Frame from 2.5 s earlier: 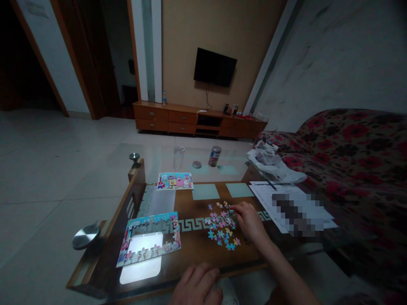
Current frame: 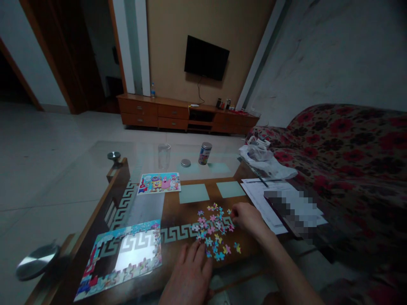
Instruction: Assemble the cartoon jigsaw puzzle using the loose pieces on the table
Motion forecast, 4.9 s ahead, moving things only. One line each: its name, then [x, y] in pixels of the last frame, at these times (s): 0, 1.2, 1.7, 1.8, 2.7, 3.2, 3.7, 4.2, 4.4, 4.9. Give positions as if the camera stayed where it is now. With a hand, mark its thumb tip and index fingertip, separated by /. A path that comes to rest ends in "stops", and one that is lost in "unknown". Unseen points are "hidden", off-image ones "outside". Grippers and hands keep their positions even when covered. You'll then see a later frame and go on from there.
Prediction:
left hand: [213, 290]/[210, 259] [206, 291]/[208, 263] [208, 291]/[207, 258] [209, 292]/[207, 257] [209, 275]/[204, 259] [211, 287]/[205, 257] outside/[208, 291] outside/[206, 292] [205, 304]/[205, 293] [206, 295]/[205, 290]
right hand: [238, 218]/[234, 219] [207, 238]/[203, 239] [211, 229]/[205, 231] [208, 230]/[202, 232] [210, 229]/[205, 230] [210, 228]/[206, 227] [220, 211]/[215, 211] [217, 217]/[213, 218] [205, 223]/[202, 224] [209, 222]/[208, 224]

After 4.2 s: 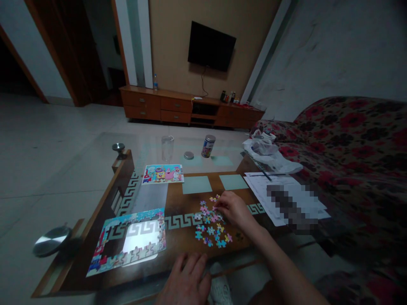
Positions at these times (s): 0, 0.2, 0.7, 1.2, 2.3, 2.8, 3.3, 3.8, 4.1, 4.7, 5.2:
pink and purple puzzle piece: hidden hidden hidden [208, 212] [175, 228] [174, 228] [175, 231] [177, 232] [178, 233] [167, 245] [164, 248]
left hand: [207, 290]/[208, 276] [207, 286]/[208, 276] [208, 278]/[207, 273] [208, 281]/[205, 279] [174, 229]/[179, 233] [179, 229]/[174, 228] [180, 233]/[175, 231] [177, 228]/[176, 229] [178, 231]/[179, 231] [168, 238]/[169, 238] [167, 242]/[167, 243]
right hand: [220, 207]/[215, 209] [207, 212]/[204, 214] [211, 212]/[210, 214] [214, 213]/[211, 213] [178, 230]/[175, 225] [179, 221]/[179, 224] [178, 224]/[177, 222] [180, 234]/[185, 230] [181, 235]/[179, 230] [172, 248]/[167, 239] [169, 246]/[169, 242]

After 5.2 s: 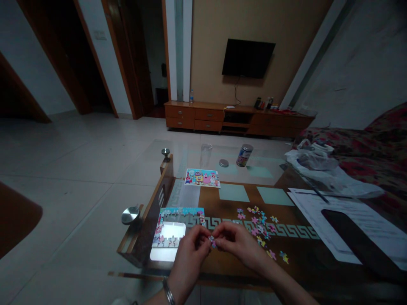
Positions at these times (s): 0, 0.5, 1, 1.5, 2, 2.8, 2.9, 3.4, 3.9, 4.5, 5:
pink and purple puzzle piece: [212, 242] [202, 241] [198, 240] [198, 237] [204, 244] [229, 244] [230, 240] stops
cream patterned puzzle piece: [274, 219] [274, 219] [274, 219] [274, 219] [274, 219] [274, 219] [274, 219] [274, 220] [274, 219] [245, 216] [225, 212]
left hand: [213, 239]/[212, 240] [202, 236]/[200, 237] [200, 237]/[196, 237] [201, 234]/[195, 236] [208, 244]/[202, 246] [223, 270]/[234, 270] [225, 272]/[238, 268] [229, 276]/[240, 261] [240, 285]/[240, 262] [240, 288]/[239, 263] [239, 291]/[237, 267]
right hand: [214, 243]/[214, 239] [202, 246]/[200, 236] [199, 243]/[196, 236] [200, 238]/[200, 234] [203, 248]/[207, 247] [231, 239]/[228, 236] [241, 229]/[236, 225] [277, 221]/[275, 218] [278, 221]/[276, 219] [248, 217]/[245, 217] [231, 212]/[227, 212]

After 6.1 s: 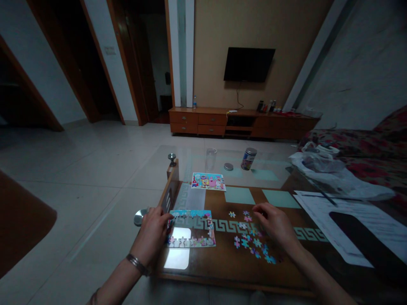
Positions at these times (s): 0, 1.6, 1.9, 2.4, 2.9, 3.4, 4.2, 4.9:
light blue puzzle piece: hidden hidden hidden [257, 240] [256, 240] [205, 223] [185, 227] [180, 223]
left hand: [165, 222]/[174, 220] [167, 221]/[171, 223] [167, 223]/[172, 223] [167, 225]/[172, 225] [172, 226]/[180, 221] [196, 236]/[200, 231] [187, 224]/[183, 232] [180, 220]/[177, 226]

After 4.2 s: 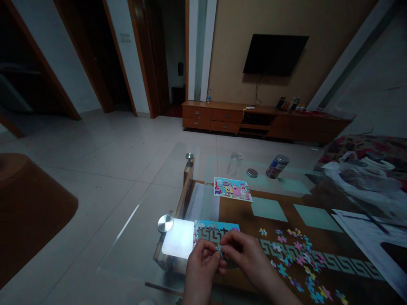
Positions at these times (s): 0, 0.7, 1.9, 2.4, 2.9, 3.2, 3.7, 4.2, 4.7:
light blue puzzle piece: [219, 249] [213, 244] [207, 235] [207, 240] [205, 244] [204, 241] [202, 230] stops
left hand: [225, 250]/[216, 254] [216, 242]/[209, 245] [206, 235]/[206, 233] [203, 239]/[204, 236] [203, 238]/[196, 234] [200, 234]/[195, 232] [191, 238]/[197, 227] stops
right hand: [224, 249]/[222, 250] [221, 248]/[218, 248] [212, 241]/[209, 238] [214, 245]/[210, 244] [212, 250]/[210, 249] [211, 246]/[209, 247] [209, 234]/[208, 236] [207, 233]/[205, 234] [207, 233]/[206, 233]

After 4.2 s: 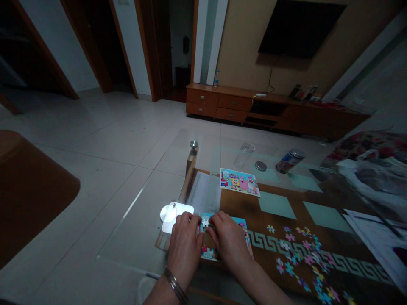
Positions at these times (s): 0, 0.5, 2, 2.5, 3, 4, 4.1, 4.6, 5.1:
left hand: [196, 233]/[203, 223] [196, 233]/[203, 223] [188, 226]/[195, 215] [193, 228]/[199, 222] [202, 233]/[207, 230] stops
right hand: [213, 228]/[210, 228] [213, 227]/[211, 227] [224, 223]/[218, 220] [272, 252]/[260, 250] [296, 275]/[281, 272] [288, 272]/[274, 273] [288, 273]/[274, 273] [286, 277]/[272, 278] [282, 276]/[269, 277]

